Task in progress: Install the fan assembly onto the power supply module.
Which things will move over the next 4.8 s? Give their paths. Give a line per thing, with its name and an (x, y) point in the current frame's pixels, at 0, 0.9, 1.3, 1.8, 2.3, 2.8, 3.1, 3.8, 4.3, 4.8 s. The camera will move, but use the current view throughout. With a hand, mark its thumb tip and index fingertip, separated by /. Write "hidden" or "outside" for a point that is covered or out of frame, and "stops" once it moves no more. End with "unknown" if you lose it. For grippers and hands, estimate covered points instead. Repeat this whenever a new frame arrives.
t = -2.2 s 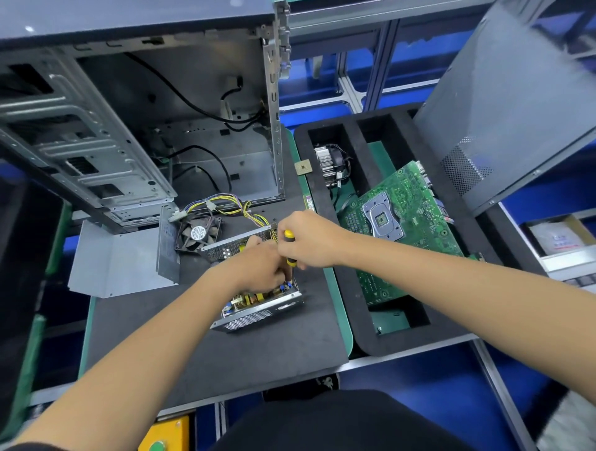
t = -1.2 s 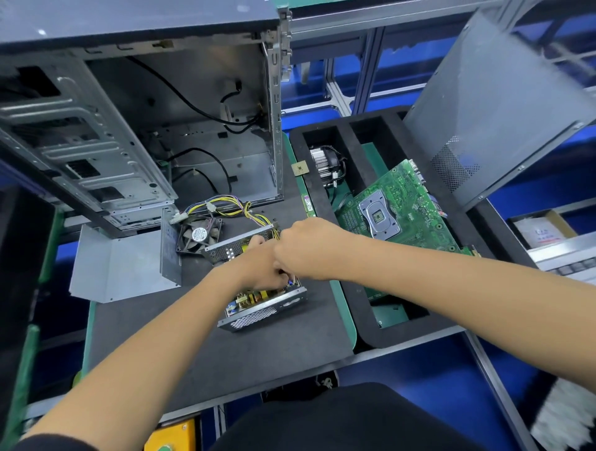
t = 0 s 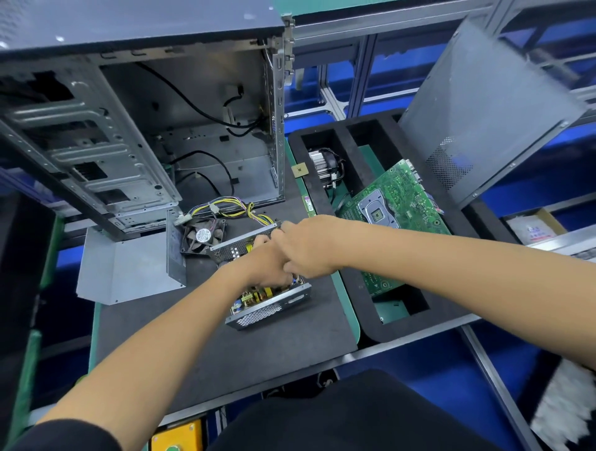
yellow and black screwdriver: hidden hidden hidden hidden hidden hidden hidden hidden (284, 224) (294, 207)
left hand: (287, 268)/(286, 273) (287, 266)/(284, 271) (291, 266)/(296, 269) (289, 267)/(290, 270) (293, 270)/(290, 271) (288, 266)/(291, 271) (284, 267)/(290, 268) (283, 272)/(283, 276) (290, 251)/(299, 246) (272, 210)/(272, 209)
right hand: (291, 257)/(287, 241) (302, 260)/(290, 243) (290, 251)/(282, 242) (290, 251)/(278, 246) (291, 254)/(282, 248) (294, 251)/(289, 244) (294, 250)/(283, 244) (294, 248)/(294, 249) (272, 222)/(290, 222) (279, 191)/(292, 192)

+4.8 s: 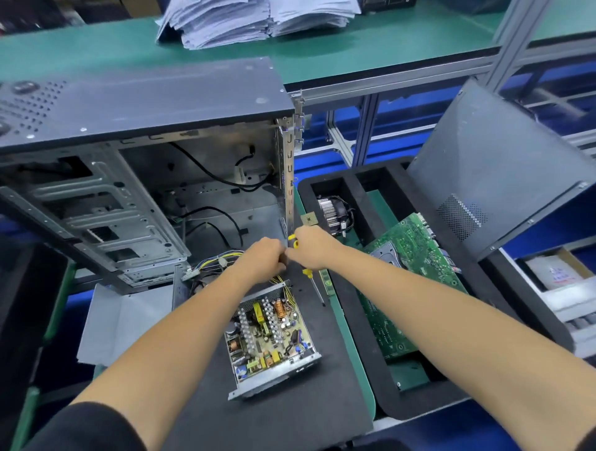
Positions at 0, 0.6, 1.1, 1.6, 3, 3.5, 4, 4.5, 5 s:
yellow and black screwdriver: (304, 265) (299, 260) (236, 236) (177, 252) (165, 302) (179, 303) (191, 311) (197, 312) (201, 310)
left hand: (281, 264)/(281, 264) (280, 267)/(282, 267) (249, 258)/(253, 256) (200, 297)/(205, 296) (200, 332)/(197, 334) (208, 331)/(203, 334) (215, 326)/(211, 325) (214, 332)/(216, 325) (220, 328)/(218, 332)
right hand: (288, 248)/(302, 250) (284, 247)/(295, 248) (229, 236)/(241, 236) (160, 236)/(180, 243) (143, 298)/(166, 298) (158, 307)/(187, 298) (179, 315)/(184, 306) (187, 316)/(188, 307) (191, 314)/(194, 307)

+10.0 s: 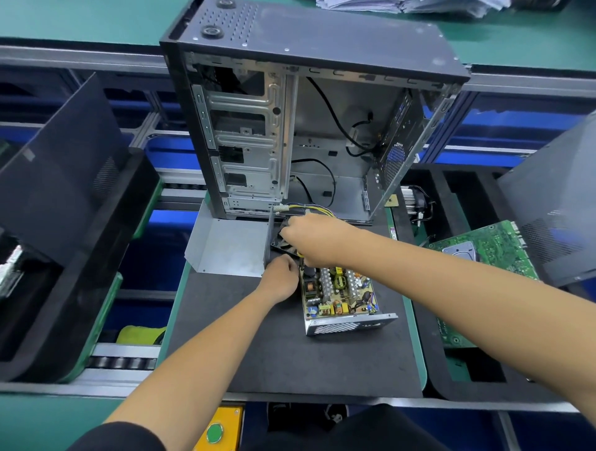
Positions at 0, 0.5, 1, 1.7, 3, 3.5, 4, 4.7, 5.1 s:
yellow and black screwdriver: (301, 254) (305, 235) (365, 196) (400, 227) (390, 210) (380, 184) (384, 190) (397, 195) (401, 194)
left hand: (293, 262)/(295, 271) (294, 269)/(294, 274) (339, 215)/(337, 223) (388, 258)/(379, 257) (365, 223)/(374, 226) (354, 229)/(354, 234) (352, 231)/(356, 235) (367, 235)/(365, 234) (365, 237)/(369, 235)
right hand: (304, 246)/(296, 239) (298, 242)/(306, 234) (357, 178)/(366, 181) (391, 217)/(396, 219) (380, 199)/(395, 208) (377, 163)/(377, 169) (381, 170)/(380, 175) (393, 177)/(395, 182) (399, 176)/(398, 181)

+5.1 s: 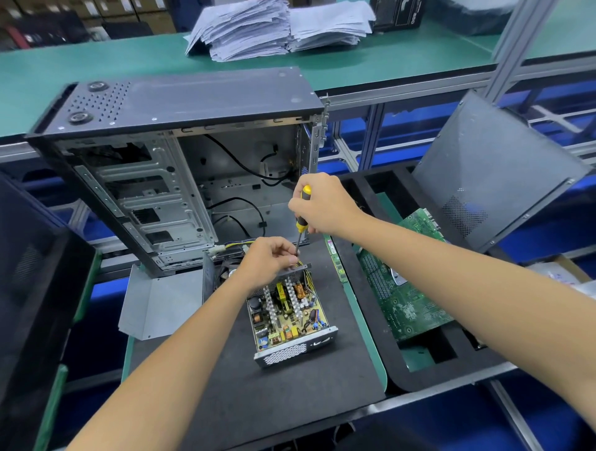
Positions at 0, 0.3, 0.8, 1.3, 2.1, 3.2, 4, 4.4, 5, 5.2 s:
yellow and black screwdriver: (303, 216) (304, 216) (307, 219) (309, 220) (329, 238) (337, 251) (323, 247) (316, 249) stops
yellow and black power cable bundle: (242, 244) (242, 244) (242, 244) (242, 244) (242, 244) (271, 238) (306, 277) (300, 278) (308, 279) (308, 279)
left hand: (293, 259)/(295, 257) (299, 262)/(299, 258) (300, 262)/(305, 259) (306, 260)/(310, 253) (314, 275)/(308, 255) (320, 266)/(310, 261) (305, 277)/(293, 274) (308, 264)/(288, 264) (305, 276)/(300, 271) (306, 275)/(300, 270)
right hand: (296, 200)/(297, 205) (297, 200)/(298, 204) (300, 203)/(301, 207) (302, 203)/(304, 206) (322, 226)/(323, 229) (329, 243)/(336, 245) (317, 237)/(322, 241) (310, 241)/(314, 243) (311, 244)/(313, 246) (310, 247)/(312, 248)

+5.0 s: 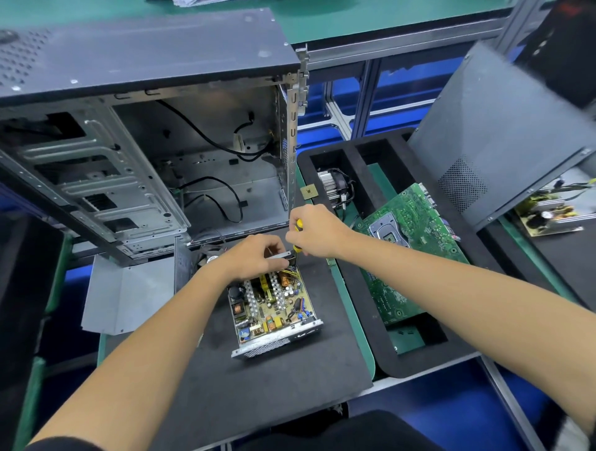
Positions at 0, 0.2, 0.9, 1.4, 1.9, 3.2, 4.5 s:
yellow and black screwdriver: (299, 238) (298, 239) (303, 237) (322, 208) (320, 206) (313, 208) (300, 237)
left hand: (288, 264)/(282, 259) (289, 263)/(282, 258) (289, 262)/(284, 257) (303, 256)/(301, 243) (304, 253)/(301, 252) (301, 252)/(306, 243) (275, 246)/(279, 249)
right hand: (293, 230)/(295, 232) (292, 233)/(294, 235) (296, 233)/(298, 234) (316, 189)/(327, 199) (314, 185)/(319, 198) (309, 192)/(312, 200) (293, 233)/(297, 235)

